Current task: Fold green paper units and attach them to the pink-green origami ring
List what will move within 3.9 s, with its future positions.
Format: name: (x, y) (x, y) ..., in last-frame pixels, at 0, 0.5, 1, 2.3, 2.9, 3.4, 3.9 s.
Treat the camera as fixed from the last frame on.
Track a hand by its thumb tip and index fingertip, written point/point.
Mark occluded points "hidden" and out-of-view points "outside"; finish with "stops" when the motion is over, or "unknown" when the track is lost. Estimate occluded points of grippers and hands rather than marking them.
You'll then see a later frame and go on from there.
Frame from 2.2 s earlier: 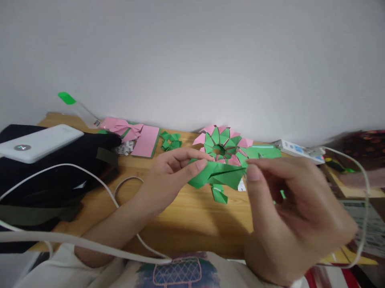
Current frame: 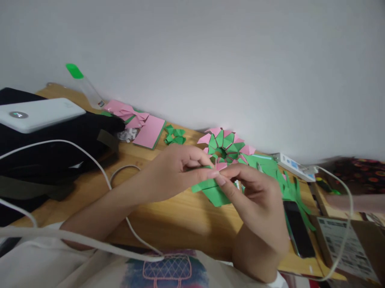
folded green paper unit: (213, 189) (204, 192) (189, 186) (193, 184) stops
roll of white tape: (125, 179) (125, 179) (128, 184) outside outside (176, 287) outside
black-handled scissors: (256, 224) (256, 224) (256, 224) (256, 224) (259, 220) (310, 275) outside
left hand: (216, 170)/(211, 181) (209, 168)/(192, 185) (138, 192)/(133, 196) (170, 260)/(183, 238) (187, 275)/(189, 235) (181, 277)/(189, 231) outside/(190, 255)
right hand: (217, 176)/(216, 185) (208, 179)/(218, 194) (190, 196)/(191, 188) (183, 258)/(180, 265) (251, 230)/(256, 232) outside/(283, 283) outside

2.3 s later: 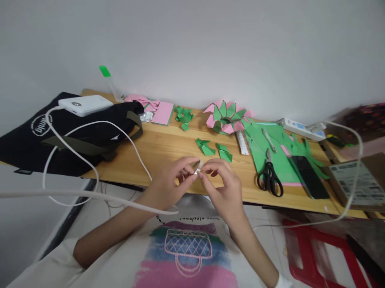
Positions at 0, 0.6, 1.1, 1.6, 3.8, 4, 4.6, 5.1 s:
roll of white tape: (194, 170) (202, 176) (199, 171) (196, 174) (165, 150) (161, 150) (148, 148) (148, 148)
black-handled scissors: (269, 174) (268, 169) (308, 179) (252, 204) hidden (274, 170) (274, 174) (274, 174)
small piece of white tape: hidden hidden hidden hidden hidden hidden (212, 143) (211, 155)
left hand: (194, 176)/(201, 162) (207, 177)/(205, 164) (202, 174)/(205, 157) (201, 178)/(206, 156) (169, 155)/(175, 141) unknown
right hand: (202, 173)/(201, 172) (261, 177)/(267, 180) (303, 194)/(287, 194) (273, 261)/(237, 219) unknown

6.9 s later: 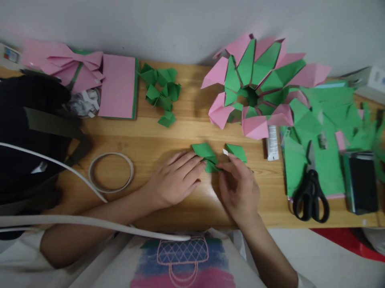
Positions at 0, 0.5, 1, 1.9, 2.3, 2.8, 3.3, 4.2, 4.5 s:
small piece of white tape: (226, 152) (215, 163) (212, 160) (209, 160) (210, 160) (207, 159) (210, 159) (203, 157) (202, 157)
left hand: (201, 179)/(204, 164) (203, 177)/(206, 163) (202, 177)/(206, 163) (202, 175)/(206, 164) (201, 174)/(206, 164) (200, 175)/(206, 164) (200, 176)/(206, 163) (195, 173)/(202, 162) (195, 170)/(199, 161)
right hand: (223, 171)/(230, 150) (225, 175)/(221, 166) (222, 164)/(218, 165) (216, 160)/(215, 162) (215, 160)/(215, 161) (216, 157)/(219, 159) (223, 168)/(214, 160) (222, 163)/(207, 160) (226, 164)/(208, 159)

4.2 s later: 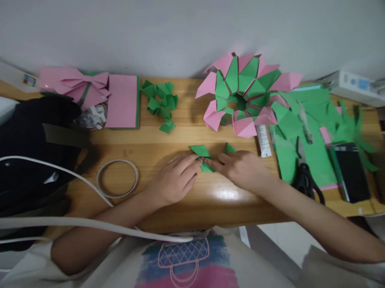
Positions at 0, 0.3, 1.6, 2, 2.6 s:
folded green paper unit: (203, 158) (203, 157) (199, 160) (209, 200) hidden
small piece of white tape: (203, 158) (201, 159) hidden (217, 204) hidden
left hand: (196, 173)/(202, 163) (196, 170)/(199, 162) (193, 168)/(197, 154) (201, 209)/(208, 171) unknown
right hand: (220, 163)/(207, 161) (224, 164)/(207, 160) (212, 163)/(207, 163) (240, 224)/(229, 214) unknown

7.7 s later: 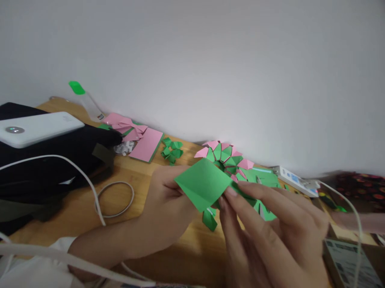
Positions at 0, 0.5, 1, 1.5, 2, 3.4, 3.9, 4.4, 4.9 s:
folded green paper unit: hidden (211, 188) (212, 189) (214, 194) (212, 187) (135, 184) (65, 220) (83, 213) (117, 192)

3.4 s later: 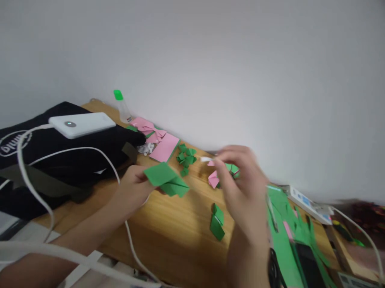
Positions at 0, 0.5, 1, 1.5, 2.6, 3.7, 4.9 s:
folded green paper unit: (167, 180) (104, 203) (122, 199) (168, 182) (238, 180) (235, 181) (229, 178)
left hand: (176, 179)/(174, 187) (112, 199)/(112, 207) (128, 194)/(129, 198) (174, 173)/(173, 182) (241, 181)/(250, 185) (239, 178)/(240, 184) (233, 176)/(231, 181)
right hand: (210, 160)/(207, 163) (143, 143)/(147, 138) (141, 138)/(147, 133) (172, 225)/(182, 176) (249, 184)/(256, 173) (243, 182)/(249, 172) (235, 177)/(236, 178)

